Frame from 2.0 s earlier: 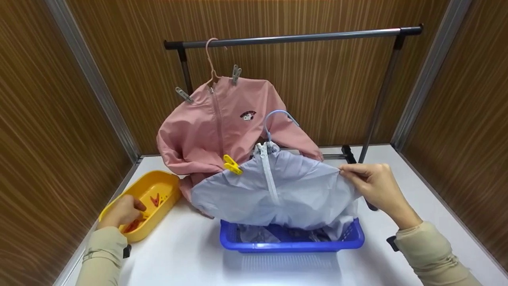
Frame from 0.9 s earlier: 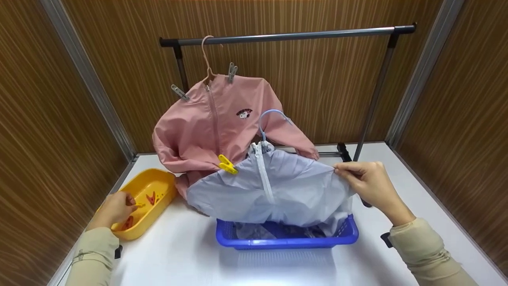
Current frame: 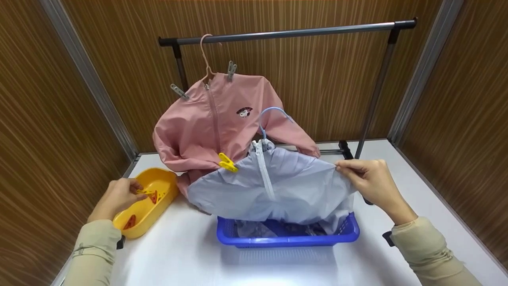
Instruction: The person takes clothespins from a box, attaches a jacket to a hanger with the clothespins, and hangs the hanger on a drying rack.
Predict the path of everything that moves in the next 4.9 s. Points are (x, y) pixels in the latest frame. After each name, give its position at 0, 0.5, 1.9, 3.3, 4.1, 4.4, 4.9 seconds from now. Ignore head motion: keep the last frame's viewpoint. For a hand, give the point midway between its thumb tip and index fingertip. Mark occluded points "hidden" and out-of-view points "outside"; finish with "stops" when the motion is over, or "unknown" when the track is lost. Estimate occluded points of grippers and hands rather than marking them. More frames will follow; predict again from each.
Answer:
light blue-grey jacket on a blue hanger: (271, 188) (271, 188) (272, 188) (278, 188) (277, 191) (278, 191) (280, 195)
yellow clothespin: (145, 192) (149, 181) (170, 144) (268, 158) (296, 153) (300, 156) (304, 165)
left hand: (150, 193) (154, 178) (169, 143) (268, 156) (286, 146) (293, 148) (310, 152)

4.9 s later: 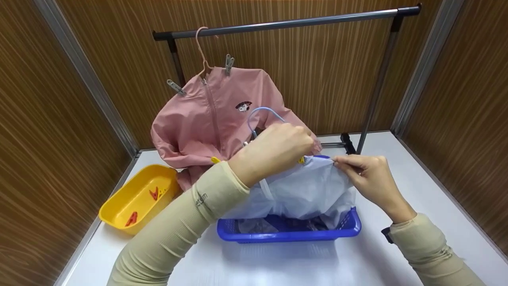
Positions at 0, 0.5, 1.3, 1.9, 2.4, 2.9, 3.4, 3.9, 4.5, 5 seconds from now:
light blue-grey jacket on a blue hanger: (279, 191) (280, 193) (279, 190) (272, 186) (271, 184) (270, 184) (272, 183) (271, 175) (271, 160) (269, 155)
yellow clothespin: (302, 160) (306, 156) (311, 152) (311, 151) (311, 149) (311, 149) (312, 148) (307, 139) (285, 103) (280, 94)
left hand: (308, 147) (312, 150) (301, 151) (222, 149) (204, 166) (214, 176) (214, 181) (212, 171) (204, 159) (206, 150)
right hand: (340, 161) (339, 161) (339, 161) (339, 159) (338, 157) (338, 158) (338, 157) (336, 153) (336, 161) (306, 211)

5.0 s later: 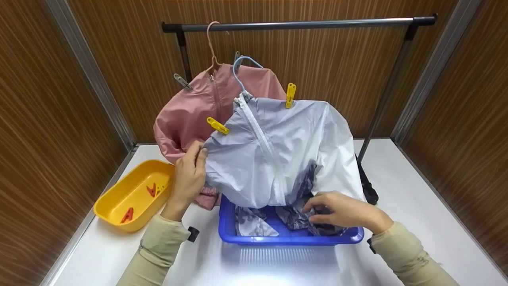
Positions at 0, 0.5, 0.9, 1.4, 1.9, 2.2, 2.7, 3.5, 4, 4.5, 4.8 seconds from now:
light blue-grey jacket on a blue hanger: (276, 156) (278, 159) (278, 160) (280, 163) (281, 165) (282, 166) (282, 165) (282, 163) (280, 155) (281, 147) (278, 147)
yellow clothespin: (291, 95) (295, 98) (297, 101) (301, 105) (304, 108) (305, 110) (308, 109) (307, 107) (303, 95) (306, 83) (306, 85)
left hand: (212, 149) (217, 149) (218, 150) (221, 151) (223, 153) (224, 153) (227, 151) (226, 147) (221, 139) (221, 127) (220, 125)
right hand: (310, 215) (306, 226) (305, 227) (309, 229) (316, 225) (318, 224) (318, 221) (317, 219) (317, 218) (317, 213) (310, 208)

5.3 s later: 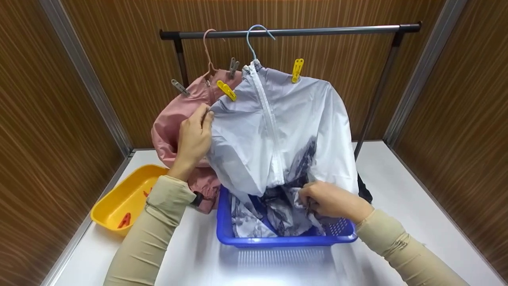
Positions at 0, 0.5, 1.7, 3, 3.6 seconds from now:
light blue-grey jacket on a blue hanger: (278, 139) (277, 142) (275, 150) stops
right hand: (316, 204) (316, 204) (309, 203) stops

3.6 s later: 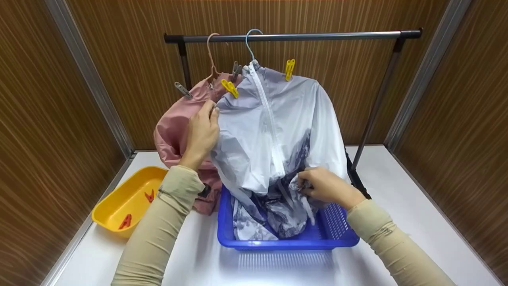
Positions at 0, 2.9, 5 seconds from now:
left hand: (223, 109) (223, 165) (228, 177)
right hand: (306, 189) (301, 219) (313, 155)

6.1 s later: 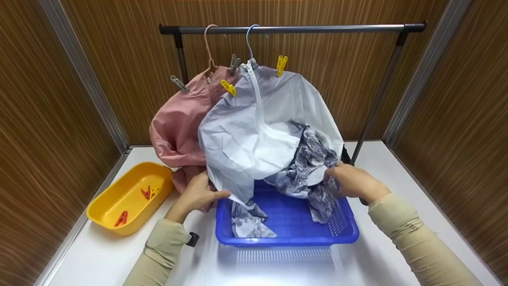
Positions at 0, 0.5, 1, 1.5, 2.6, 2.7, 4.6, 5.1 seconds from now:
light blue-grey jacket on a blue hanger: (268, 137) (268, 137) (268, 137) (267, 136) (266, 134) (265, 134) (262, 132) (258, 126)
left hand: (230, 184) (226, 186) (222, 185) (226, 166) (222, 149) (221, 150) (224, 165) (224, 147)
right hand: (335, 189) (335, 189) (337, 189) (332, 165) (315, 148) (316, 148) (305, 177) (303, 140)

